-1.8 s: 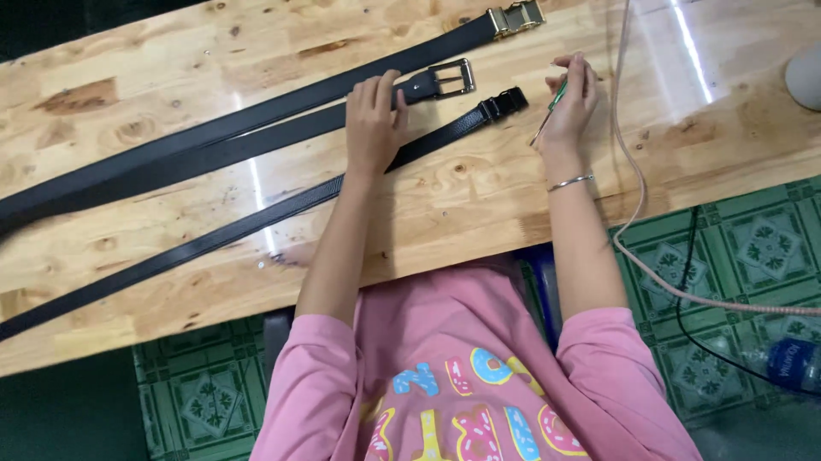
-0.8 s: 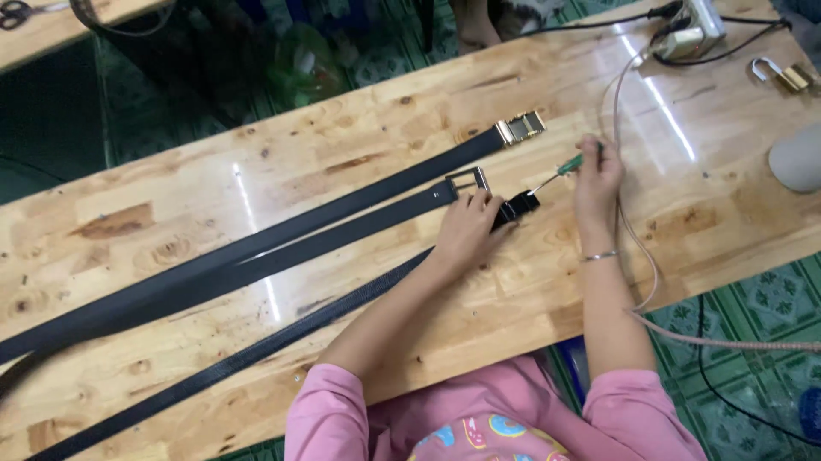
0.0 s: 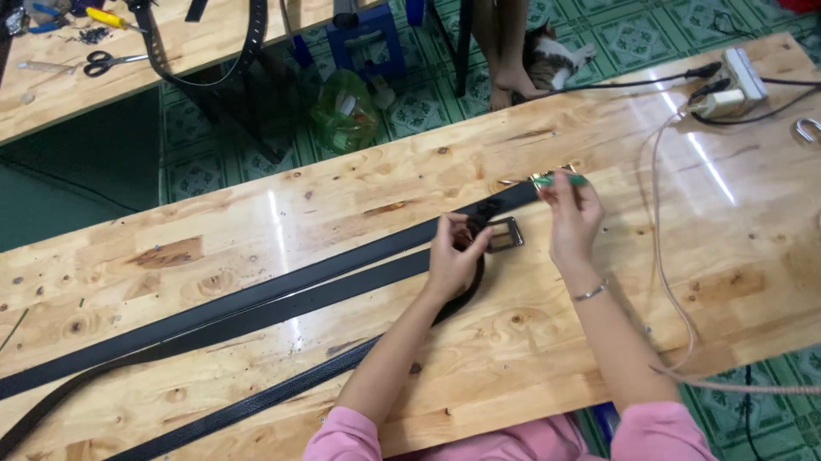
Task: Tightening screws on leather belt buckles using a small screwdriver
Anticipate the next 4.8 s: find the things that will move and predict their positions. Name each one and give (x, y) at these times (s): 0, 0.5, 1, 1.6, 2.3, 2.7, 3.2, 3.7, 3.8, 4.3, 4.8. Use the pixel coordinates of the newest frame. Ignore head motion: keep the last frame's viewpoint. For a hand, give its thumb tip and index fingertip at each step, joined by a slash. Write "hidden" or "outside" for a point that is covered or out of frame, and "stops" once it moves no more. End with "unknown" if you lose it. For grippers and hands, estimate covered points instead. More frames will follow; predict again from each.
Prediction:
small green-handled screwdriver: (541, 181) (588, 183) (574, 187) (540, 206) (538, 205) (544, 205) (541, 209) (549, 206) (549, 208) (556, 215) (556, 212)
narrow textured belt with black buckle: (314, 378) (310, 369) (322, 359) (325, 359) (336, 356) (339, 356) (340, 354) (339, 356) stops
left hand: (488, 233)/(469, 222) (511, 249)/(493, 223) (519, 258)/(509, 236) (525, 257)/(511, 232) (520, 259)/(507, 239) (520, 261)/(509, 238) (525, 262)/(515, 239) (527, 264)/(516, 239) stops
right hand: (560, 175)/(562, 172) (616, 180)/(605, 182) (593, 169)/(575, 177) (555, 182)/(544, 190) (549, 183)/(541, 191) (563, 177)/(551, 186) (556, 181)/(545, 191) (564, 178)/(553, 191) (562, 181)/(550, 196) (573, 177)/(559, 215) (567, 173)/(554, 213)

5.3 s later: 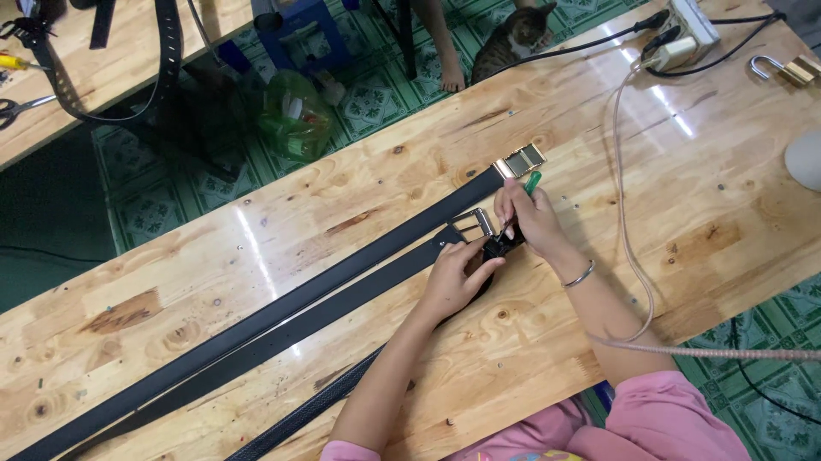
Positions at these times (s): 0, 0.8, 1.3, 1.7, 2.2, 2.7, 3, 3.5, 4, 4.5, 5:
small green-handled screwdriver: (523, 199) (552, 183) (540, 177) (544, 173) (540, 171) stops
narrow textured belt with black buckle: (321, 401) (326, 398) (333, 400) (334, 392) stops
left hand: (506, 263)/(494, 240) (506, 274)/(503, 238) (507, 261)/(514, 245) (501, 256)/(503, 227) (239, 250)/(217, 219) (205, 278)/(184, 240) (223, 263)/(210, 231) (253, 265)/(231, 231) (257, 267)/(229, 236) (279, 261)/(255, 218) (282, 259)/(264, 215)
right hand: (509, 177)/(509, 217) (578, 146)/(557, 176) (566, 140)/(551, 168) (570, 137)/(552, 163) (562, 140)/(547, 159) (558, 142)/(545, 158) (557, 143)/(543, 158) stops

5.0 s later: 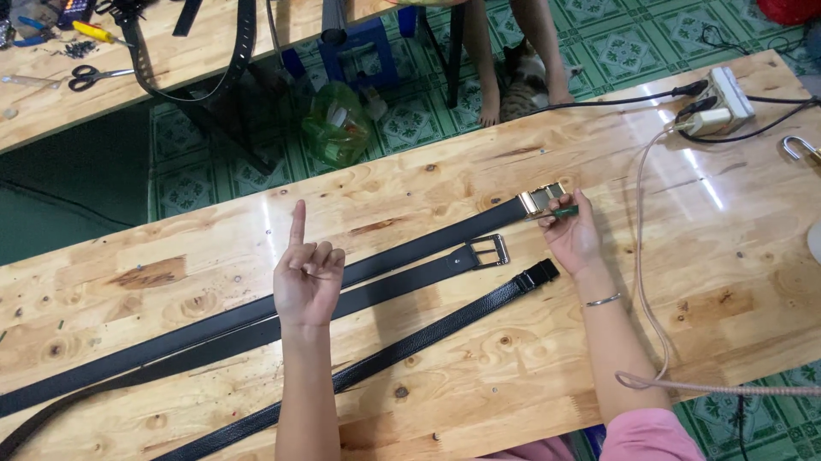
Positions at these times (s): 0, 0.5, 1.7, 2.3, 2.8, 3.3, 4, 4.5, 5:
small green-handled screwdriver: (558, 213) (557, 216) (534, 218) (535, 218) (545, 213) (545, 212) (544, 213) (541, 209) (542, 205)
wide black belt with pin buckle: (266, 332) (266, 332) (308, 311) (300, 317) (272, 324) (272, 322) (267, 331) stops
left hand: (311, 249)/(302, 206) (390, 249)/(402, 256) (460, 264)/(464, 268) (464, 272)/(476, 249) (461, 274)/(469, 265) (461, 270)/(457, 242) (481, 273)/(468, 243) (488, 272)/(469, 243) (492, 268)/(473, 239)
right hand: (577, 190)/(564, 201) (575, 191)/(562, 200) (520, 199)/(520, 230) (536, 196)/(529, 224) (553, 191)/(544, 214) (552, 190)/(545, 212) (551, 189)/(542, 210) (544, 197)/(541, 202) (536, 203)/(537, 200)

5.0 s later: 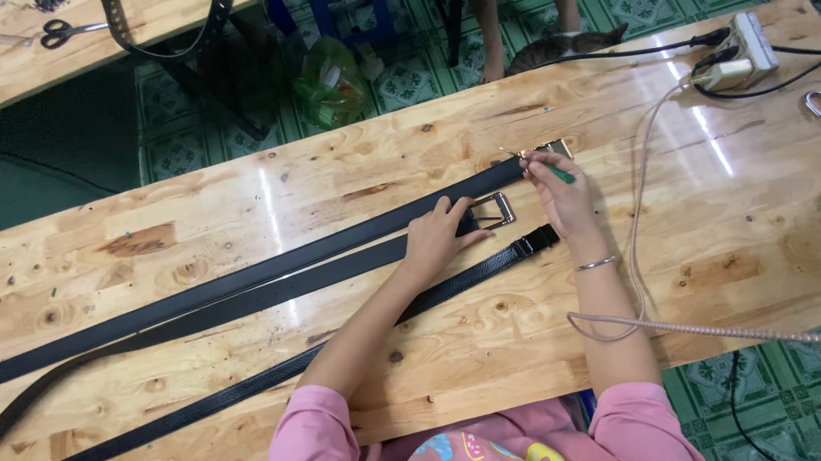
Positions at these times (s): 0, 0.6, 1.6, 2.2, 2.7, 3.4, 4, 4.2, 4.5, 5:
small green-handled screwdriver: (543, 165) (556, 158) (551, 173) (553, 171) (557, 171) (529, 192) (515, 201) (513, 200) (518, 199) (521, 197)
left hand: (488, 231)/(469, 202) (475, 238)/(456, 201) (468, 235)/(461, 203) (468, 234)/(462, 203) (467, 234)/(461, 203) (468, 233)/(460, 200) stops
right hand: (536, 162)/(537, 160) (551, 160)/(566, 147) (541, 170)/(555, 154) (545, 173)/(561, 150) (553, 168)/(572, 150) (523, 186)/(521, 171) (504, 197)/(499, 187) (504, 194)/(499, 186) (512, 187)/(508, 182) (517, 183)/(512, 179)

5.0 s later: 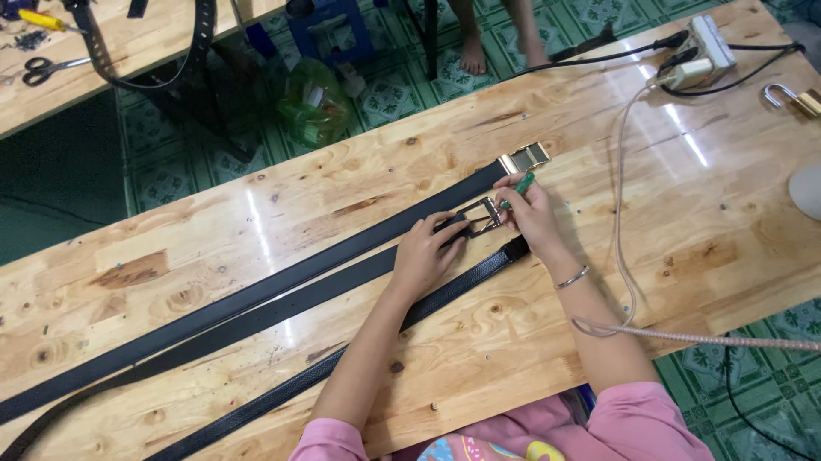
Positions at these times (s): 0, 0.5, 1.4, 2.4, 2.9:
wide black belt with pin buckle: (260, 315) (262, 318) (238, 327) stops

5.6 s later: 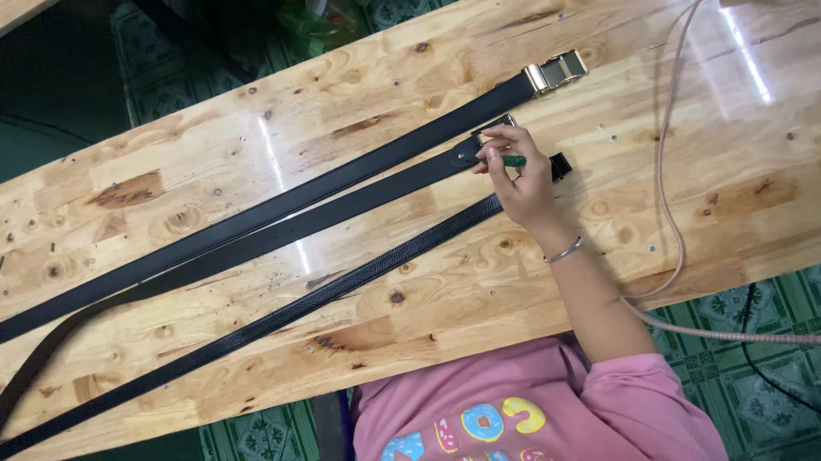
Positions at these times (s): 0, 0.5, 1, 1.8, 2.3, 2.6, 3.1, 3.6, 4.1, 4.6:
small green-handled screwdriver: (498, 160) (498, 161) (490, 162) (485, 145) stops
right hand: (494, 151)/(487, 135) (492, 151)/(486, 133) (481, 155)/(478, 132) (475, 139)/(472, 123) (470, 133)/(465, 130) (474, 134)/(466, 130) (484, 131)/(474, 120) (478, 131)/(467, 125) stops

